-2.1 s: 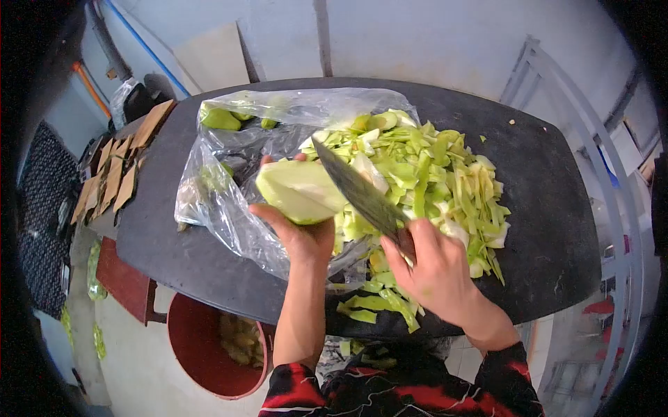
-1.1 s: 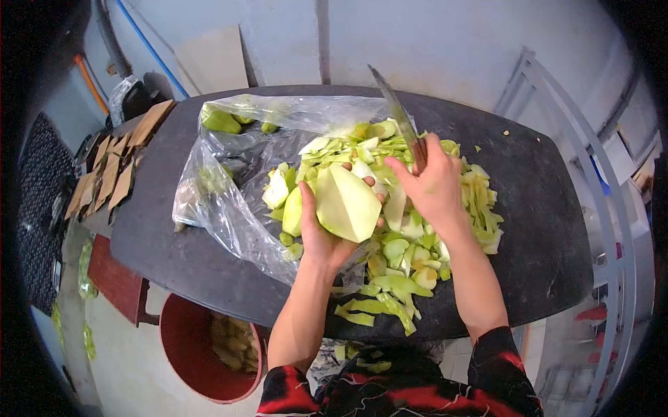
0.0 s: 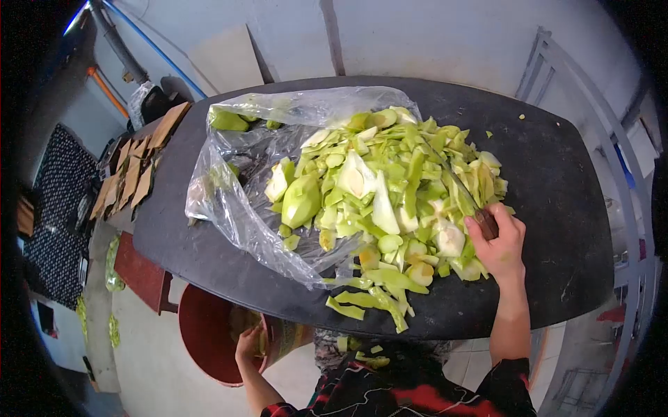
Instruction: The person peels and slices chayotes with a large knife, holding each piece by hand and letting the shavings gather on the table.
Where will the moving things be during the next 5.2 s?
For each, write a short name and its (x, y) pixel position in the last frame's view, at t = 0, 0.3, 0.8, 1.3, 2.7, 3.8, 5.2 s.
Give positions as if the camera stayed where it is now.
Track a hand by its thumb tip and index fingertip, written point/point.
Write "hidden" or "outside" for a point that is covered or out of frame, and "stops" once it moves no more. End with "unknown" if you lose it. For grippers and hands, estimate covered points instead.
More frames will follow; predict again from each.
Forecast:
large cleaver with dark patterned blade: (461, 190) (459, 196) (459, 199) (446, 199) (395, 176) (395, 208) (395, 207)
peeled chayote half: (302, 200) (302, 200) (302, 200) (304, 191) (339, 189) (338, 187) (363, 214)
left hand: (259, 328)/(262, 331) (195, 275)/(185, 266) (264, 167)/(251, 154) (319, 209)/(304, 170) (296, 175)/(325, 160) (296, 177)/(328, 145) (332, 190)/(356, 170)
right hand: (469, 220)/(483, 216) (467, 224)/(481, 220) (472, 229)/(487, 225) (464, 235)/(479, 230) (410, 203)/(423, 205) (414, 226)/(420, 250) (411, 228)/(423, 263)

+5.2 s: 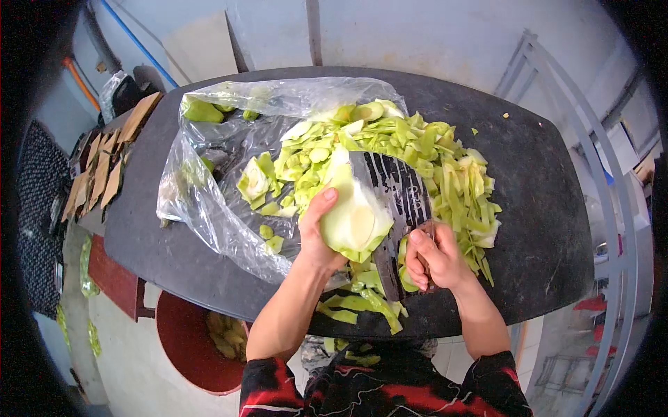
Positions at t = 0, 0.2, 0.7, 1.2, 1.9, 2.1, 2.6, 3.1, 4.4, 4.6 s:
large cleaver with dark patterned blade: (395, 208) (393, 206) (389, 205) (382, 208) (307, 246) (303, 256) (306, 252) (295, 236) (316, 208) (327, 200)
peeled chayote half: (353, 214) (352, 212) (348, 208) (344, 210) (278, 196) (271, 197) (274, 196) (289, 197) (299, 200) (306, 202)
left hand: (328, 191)/(350, 167) (326, 187)/(349, 158) (321, 190)/(343, 159) (316, 191)/(342, 169) (232, 230)/(247, 162) (226, 224)/(237, 165) (230, 217)/(247, 168) (264, 206)/(262, 169) (315, 226)/(279, 150) (312, 222)/(296, 152)
right hand: (413, 231)/(424, 266) (409, 228)/(417, 265) (404, 225)/(409, 265) (394, 231)/(400, 263) (349, 282)/(358, 273) (348, 294)/(351, 281) (346, 282)/(350, 275) (337, 275)/(343, 265) (351, 250)/(362, 241) (363, 236)/(372, 229)

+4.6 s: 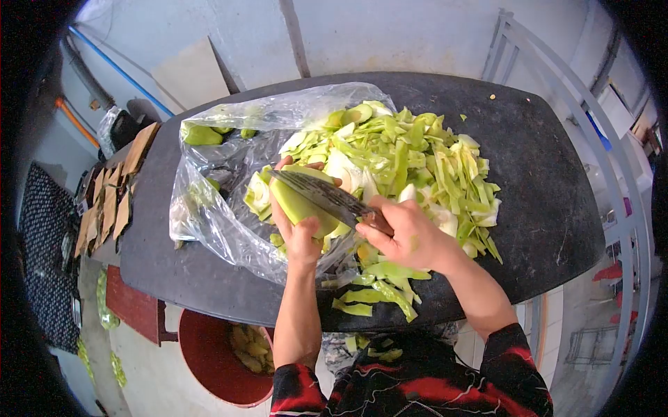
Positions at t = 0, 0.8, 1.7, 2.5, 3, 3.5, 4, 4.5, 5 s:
large cleaver with dark patterned blade: (326, 198) (374, 173) (365, 194) (356, 207) (379, 183) (400, 162) (436, 143) (415, 175) (409, 188)
peeled chayote half: (307, 202) (314, 199) (306, 201) (313, 206) (322, 201) (265, 204) (220, 349) hidden hidden
left hand: (315, 219)/(293, 159) (302, 199)/(309, 158) (286, 199)/(307, 159) (302, 207)/(316, 160) (289, 186)/(310, 160) (228, 200)/(254, 173) (203, 342)/(208, 338) (190, 319)/(187, 315) (224, 183)/(221, 164)
right hand: (363, 227)/(371, 219) (393, 196)/(400, 205) (389, 210)/(404, 228) (378, 220)/(397, 245) (401, 206)/(400, 219) (412, 199)/(424, 202) (446, 185)/(443, 198) (427, 213)/(433, 215) (425, 220)/(433, 216)

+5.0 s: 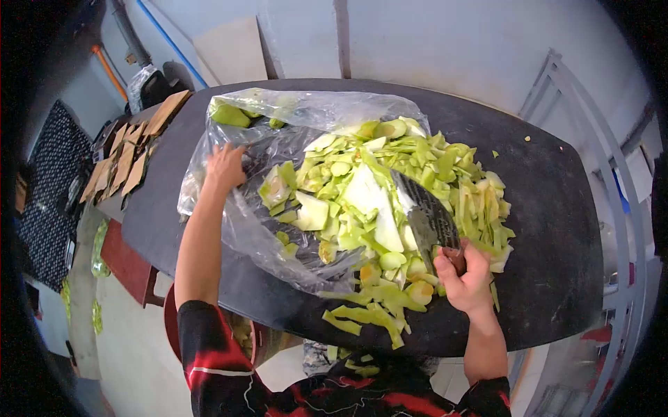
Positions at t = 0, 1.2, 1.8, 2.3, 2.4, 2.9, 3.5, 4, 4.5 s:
large cleaver with dark patterned blade: (428, 221) (393, 192) (408, 184) (369, 208) (354, 217) (321, 250) (363, 190) (325, 252) (364, 209)
whole green chayote: (227, 167) (361, 198) (341, 193) (310, 193) (302, 190) (326, 191) (321, 224) (337, 204) (335, 208)
left hand: (242, 169)/(243, 150) (366, 231)/(356, 176) (348, 211)/(336, 171) (281, 176)/(309, 164) (277, 175)/(308, 161) (289, 199)/(340, 189) (278, 222)/(338, 191) (338, 200)/(333, 183) (353, 236)/(337, 198)
right hand: (436, 257)/(444, 254) (420, 247)/(438, 242) (424, 225)/(439, 225) (404, 244)/(413, 237) (398, 249)/(404, 247) (370, 260)/(377, 261) (399, 229)/(409, 224) (361, 261)/(374, 259) (399, 224)/(405, 227)

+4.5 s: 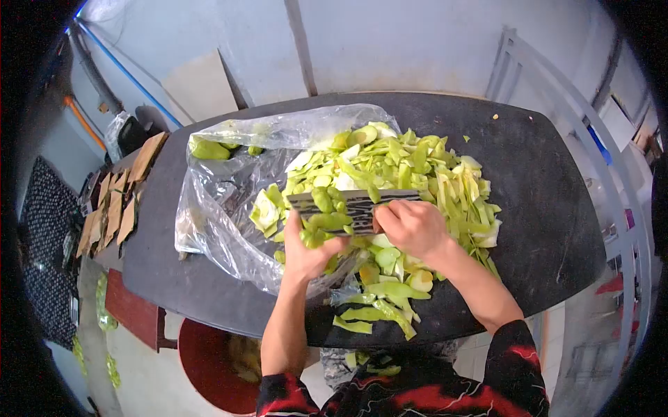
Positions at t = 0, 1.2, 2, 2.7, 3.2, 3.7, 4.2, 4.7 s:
large cleaver with dark patterned blade: (350, 212) (318, 261) (319, 254) (360, 186) (315, 267) (323, 249) (356, 184) (319, 276)
whole green chayote: (324, 217) (308, 213) (304, 211) (319, 232) (306, 215) (309, 211) (312, 224) (308, 222)
left hand: (345, 239)/(324, 208) (283, 215)/(321, 198) (273, 218)/(308, 199) (285, 228)/(319, 200) (277, 215)/(320, 203) (280, 223)/(312, 204) (283, 215)/(314, 194) (275, 218)/(322, 204)
right hand: (384, 219)/(391, 220) (357, 257)/(364, 260) (362, 252)/(365, 247) (393, 202)/(395, 203) (363, 254)/(370, 266) (365, 251)/(376, 248) (396, 203)/(399, 201) (362, 264)/(365, 270)

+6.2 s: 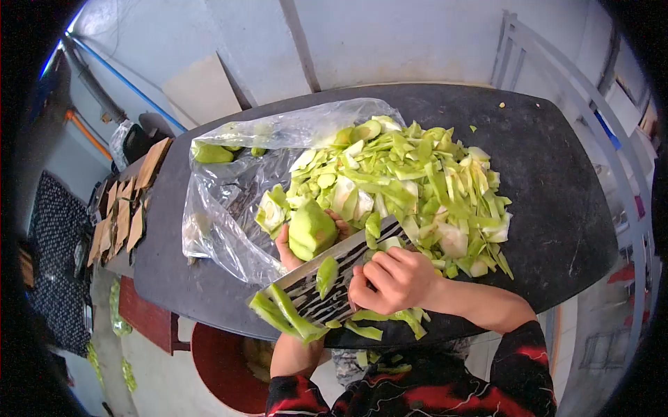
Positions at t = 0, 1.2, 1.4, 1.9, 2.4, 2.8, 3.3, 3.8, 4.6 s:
large cleaver with dark patterned blade: (329, 281) (334, 257) (342, 222) (336, 241) (325, 274) (327, 267) (331, 243) (351, 210) (340, 238)
whole green chayote: (312, 230) (309, 217) (318, 242) (307, 219) (313, 226) (315, 221) (319, 215) (317, 231) (309, 217)
left hand: (282, 226)/(320, 209) (269, 238)/(306, 207) (279, 241)/(309, 208) (275, 229)/(301, 203) (280, 225)/(327, 205) (279, 230)/(322, 204) (284, 240)/(316, 209) (279, 223)/(308, 200) (278, 227)/(309, 205)
right hand: (365, 271)/(371, 279) (375, 259)/(380, 256) (379, 229)/(383, 230) (379, 237)/(386, 236) (367, 259)/(374, 258) (373, 261)/(379, 256) (375, 241)/(385, 244) (391, 217)/(396, 216) (374, 243)/(386, 240)

